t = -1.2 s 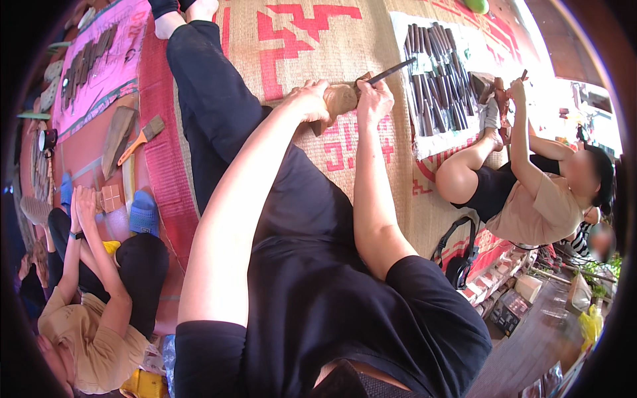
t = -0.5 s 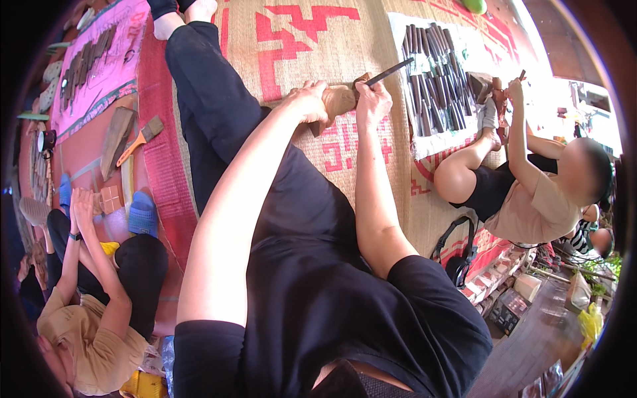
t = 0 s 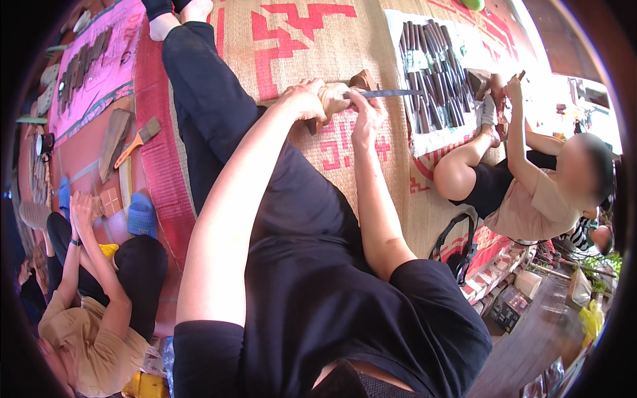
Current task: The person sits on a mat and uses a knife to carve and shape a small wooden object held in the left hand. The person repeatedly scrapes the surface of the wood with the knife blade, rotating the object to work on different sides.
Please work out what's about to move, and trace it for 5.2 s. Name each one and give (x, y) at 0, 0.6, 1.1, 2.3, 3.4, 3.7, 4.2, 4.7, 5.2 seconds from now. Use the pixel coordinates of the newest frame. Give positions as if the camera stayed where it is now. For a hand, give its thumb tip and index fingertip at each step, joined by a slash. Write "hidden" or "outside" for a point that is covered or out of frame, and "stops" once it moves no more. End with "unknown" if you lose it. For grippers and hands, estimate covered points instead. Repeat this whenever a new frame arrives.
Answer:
carved wooden figurine: (335, 98) (336, 98) (336, 98) (336, 97) (337, 98) (337, 98) (337, 98) (331, 75) (330, 70)
long dark carving knife: (381, 94) (384, 105) (386, 105) (383, 110) (386, 107) (382, 103) (376, 114) (386, 97) (387, 89)
left hand: (321, 120)/(321, 88) (319, 118)/(320, 88) (318, 117)/(320, 88) (318, 117)/(320, 88) (319, 119)/(320, 88) (319, 119)/(319, 87) (321, 132)/(336, 85) (316, 83)/(309, 51) (321, 94)/(312, 58)
right hand: (354, 94)/(356, 90) (362, 100)/(365, 97) (365, 100)/(367, 98) (360, 107)/(362, 101) (365, 100)/(367, 100) (362, 100)/(364, 99) (357, 113)/(358, 113) (361, 94)/(361, 91) (361, 83)/(363, 83)

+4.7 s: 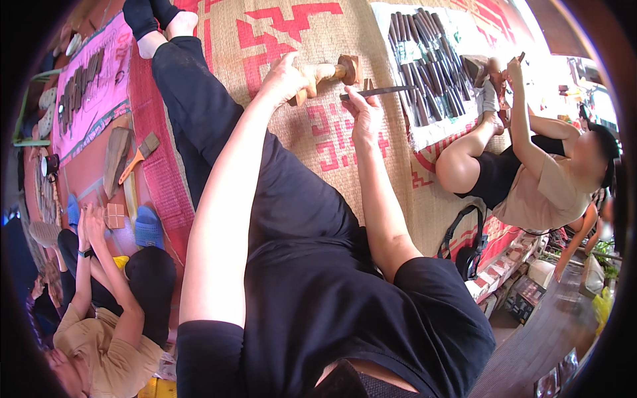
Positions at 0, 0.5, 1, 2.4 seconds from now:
long dark carving knife: (378, 92) (378, 83) (372, 70) (364, 67)
left hand: (306, 84)/(296, 53) (312, 95)/(300, 59) (307, 100)/(307, 66) (308, 97)/(303, 66)
right hand: (353, 91)/(353, 88) (351, 80)/(353, 80) (340, 67)/(347, 61) (337, 63)/(339, 63)

